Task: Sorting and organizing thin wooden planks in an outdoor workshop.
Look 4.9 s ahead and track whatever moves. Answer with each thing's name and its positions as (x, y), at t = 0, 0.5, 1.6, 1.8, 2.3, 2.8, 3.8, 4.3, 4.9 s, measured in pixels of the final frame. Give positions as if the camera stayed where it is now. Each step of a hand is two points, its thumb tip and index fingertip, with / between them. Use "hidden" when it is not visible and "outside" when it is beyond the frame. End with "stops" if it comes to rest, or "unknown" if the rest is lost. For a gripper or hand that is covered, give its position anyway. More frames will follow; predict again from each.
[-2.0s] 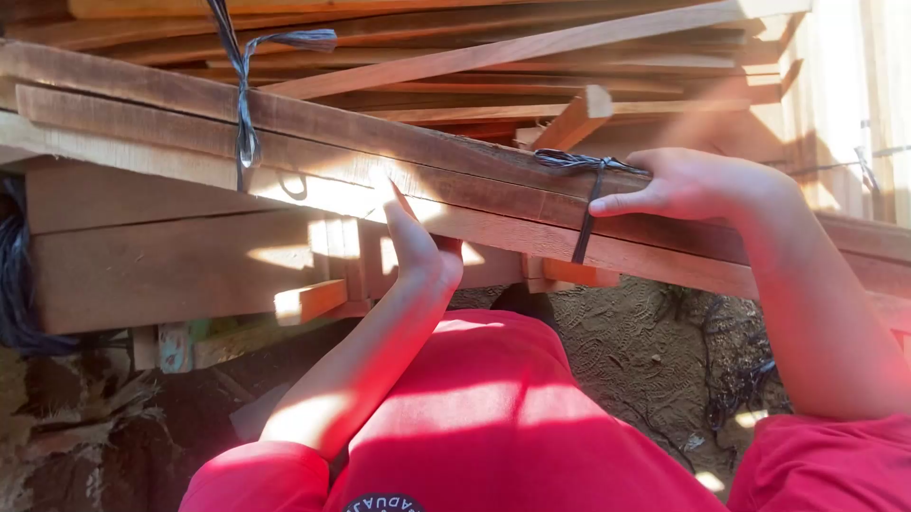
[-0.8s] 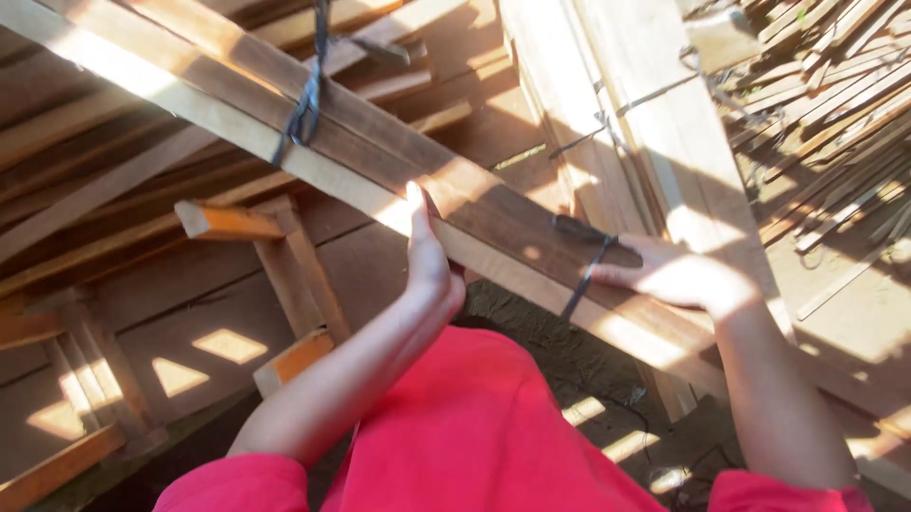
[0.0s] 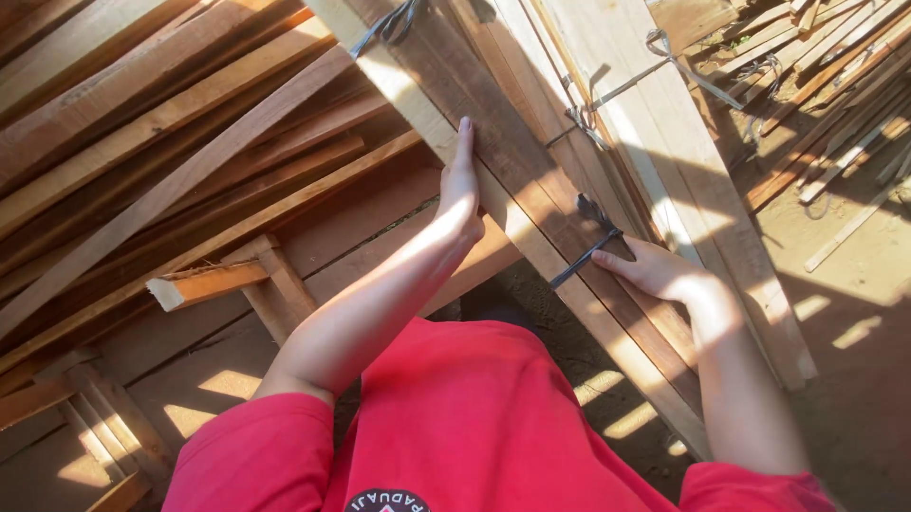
tied bundle of wooden planks: (527, 192) (490, 67) (487, 57) (490, 62) (500, 73) (516, 101) (501, 118) (517, 110) (505, 90)
left hand: (470, 115)/(468, 149) outside outside/(421, 21) (455, 4)/(440, 20) (504, 47)/(476, 13) (546, 96)/(528, 55) (549, 210)/(561, 154) (542, 78)/(513, 28) (473, 97)/(453, 52)
right hand: (588, 255)/(600, 253) (546, 124)/(572, 137) (506, 180)/(553, 142) (511, 192)/(546, 161) (509, 195)/(561, 159) (524, 241)/(590, 207) (545, 269)/(598, 247) (536, 203)/(585, 168) (540, 185)/(577, 153)

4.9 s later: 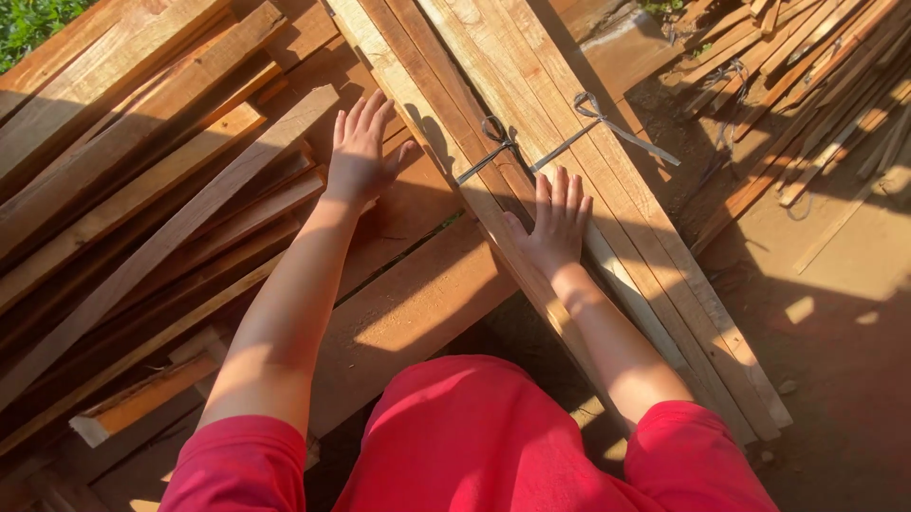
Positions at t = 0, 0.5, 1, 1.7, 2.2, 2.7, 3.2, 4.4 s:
tied bundle of wooden planks: (458, 121) (529, 76) stops
thin wooden plank: (185, 324) (185, 324) (185, 324) (185, 324) (185, 324) (185, 324) (185, 324) (119, 353)
left hand: (417, 142)/(390, 100) (204, 290)/(171, 267) (157, 373)/(133, 359) (96, 436)/(79, 429) (50, 446)/(48, 437) (35, 444)/(42, 442) (58, 430)/(58, 426) (108, 384)/(68, 365)
right hand: (507, 215)/(544, 174) (366, 272)/(374, 225) (250, 318)/(231, 275) (161, 385)/(147, 358) (141, 362)/(155, 333) (153, 357)/(162, 332) (128, 370)/(120, 349) (151, 338)/(130, 326)

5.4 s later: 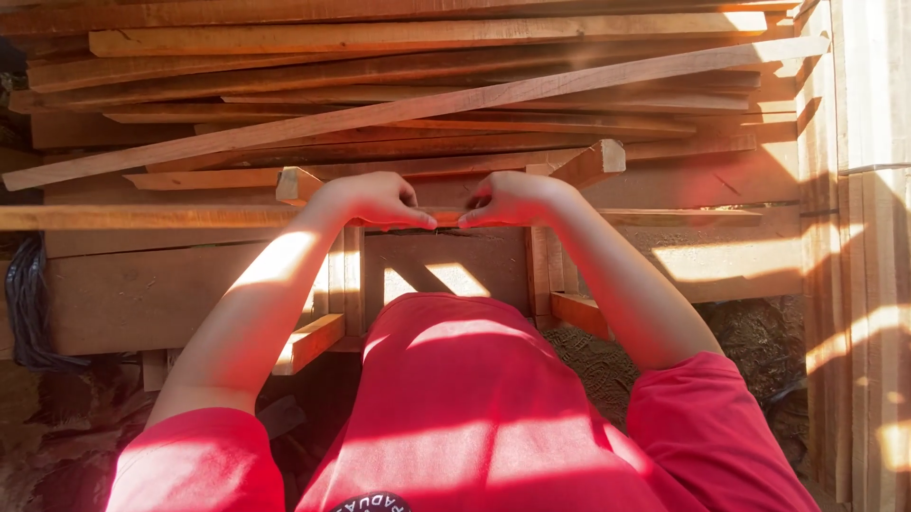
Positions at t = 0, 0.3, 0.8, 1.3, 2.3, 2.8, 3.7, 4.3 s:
thin wooden plank: (413, 218) (418, 218) (411, 222) (417, 229) (406, 314) (413, 317) (412, 323) (412, 316)
left hand: (423, 222)/(405, 223) (414, 229)/(401, 219) (413, 232)/(412, 211) (426, 226)/(410, 217) (413, 325)/(397, 303) (416, 327)/(403, 310) (414, 336)/(398, 323) (418, 329)/(414, 309)
right hand: (457, 222)/(470, 218) (444, 221)/(456, 207) (444, 229)/(452, 204) (454, 226)/(477, 219) (451, 326)/(464, 307) (453, 326)/(465, 306) (453, 333)/(469, 315) (455, 326)/(463, 307)

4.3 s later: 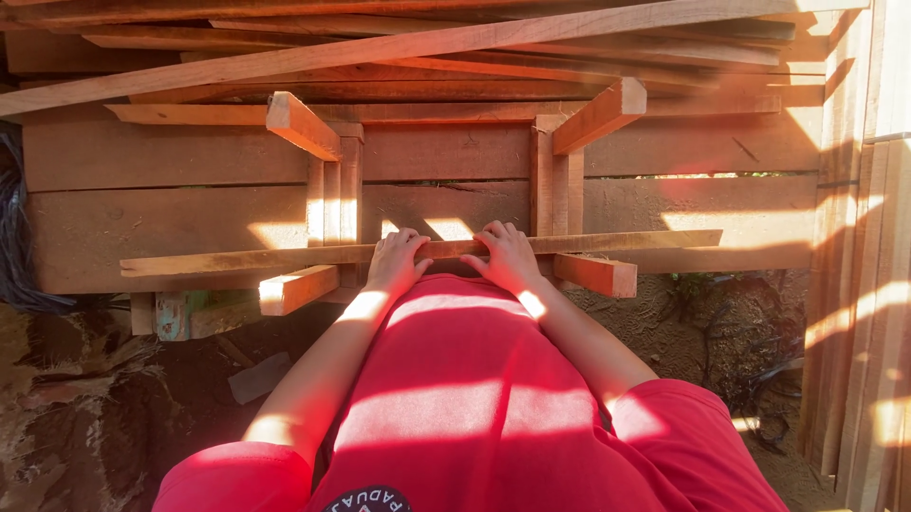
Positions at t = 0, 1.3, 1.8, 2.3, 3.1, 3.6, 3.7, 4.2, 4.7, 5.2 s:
light orange wooden plank: outside outside outside outside (466, 130) (453, 169) (453, 164) (450, 198) (450, 222) (456, 206)
left hand: (429, 263)/(427, 244) (441, 164)/(429, 170) outside outside (401, 150)/(402, 126) (408, 182)/(412, 164) (411, 177)/(412, 163) (432, 201)/(417, 184) (429, 244)/(419, 216) (425, 244)/(414, 198)
right hand: (468, 260)/(477, 241) (453, 155)/(467, 156) outside outside (528, 133)/(526, 101) (506, 172)/(508, 163) (493, 164)/(509, 156) (463, 189)/(467, 186) (463, 219)/(468, 215) (467, 216)/(472, 200)

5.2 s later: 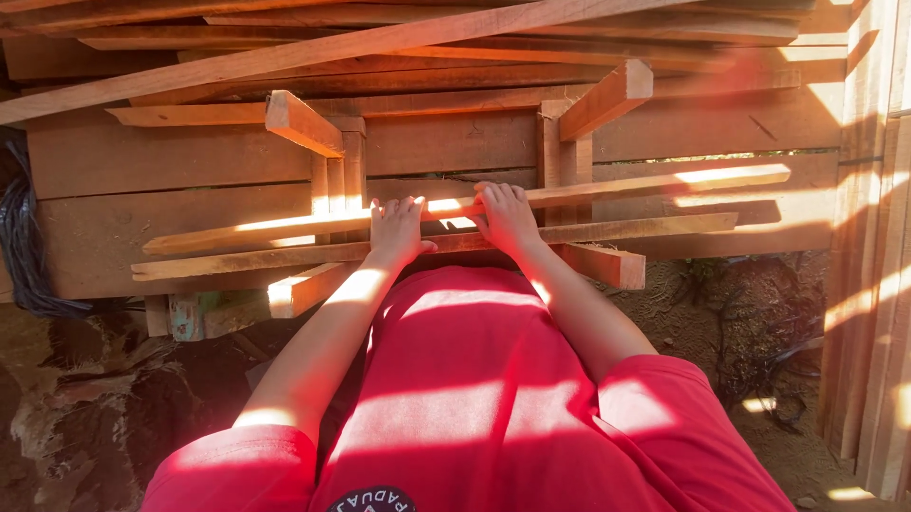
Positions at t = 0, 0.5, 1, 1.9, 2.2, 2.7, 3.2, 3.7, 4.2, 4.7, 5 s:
light orange wooden plank: (463, 206) (462, 220) (460, 222) (456, 223) (456, 216) (455, 224) (450, 224) (453, 217) (453, 222) (449, 218) (459, 214)
left hand: (432, 248)/(420, 200) (431, 246)/(422, 207) (433, 246)/(424, 216) (429, 246)/(420, 214) (431, 247)/(419, 207) (433, 246)/(418, 217) (431, 248)/(413, 222) (434, 246)/(422, 212) (433, 246)/(418, 224) (431, 241)/(414, 221) (436, 187)/(423, 194)
right hand: (474, 219)/(480, 203) (460, 223)/(474, 218) (459, 225)/(480, 222) (463, 234)/(478, 214) (463, 224)/(469, 195) (458, 226)/(481, 222) (458, 228)/(479, 222) (457, 227)/(468, 205) (460, 224)/(487, 223) (460, 200)/(483, 212) (463, 129)/(482, 119)

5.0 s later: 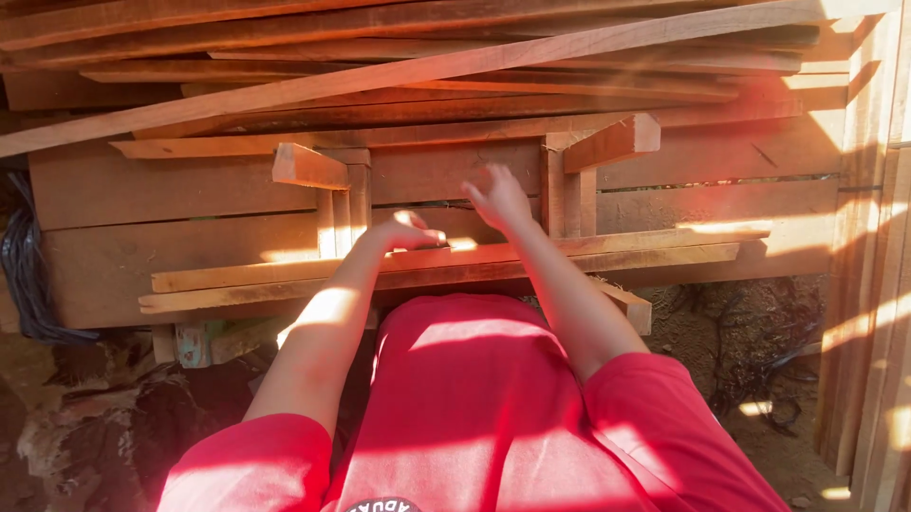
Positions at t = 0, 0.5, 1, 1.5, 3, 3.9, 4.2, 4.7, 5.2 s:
long brown wooden plank: (434, 17) (434, 17) outside outside (453, 198) (453, 260) (454, 256) (459, 247) (455, 258)
left hand: (437, 239)/(424, 242) (426, 55)/(395, 5) (416, 40)/(397, 0) (388, 30)/outside (451, 212)/(437, 187) (441, 320)/(442, 280) (435, 310)/(441, 283) stops
right hand: (463, 188)/(482, 173) (486, 45)/outside (489, 11)/outside (515, 9)/outside (461, 201)/(473, 184) (466, 263)/(470, 245) (465, 261)/(469, 243) (465, 258)/(475, 243) (462, 265)/(474, 254)

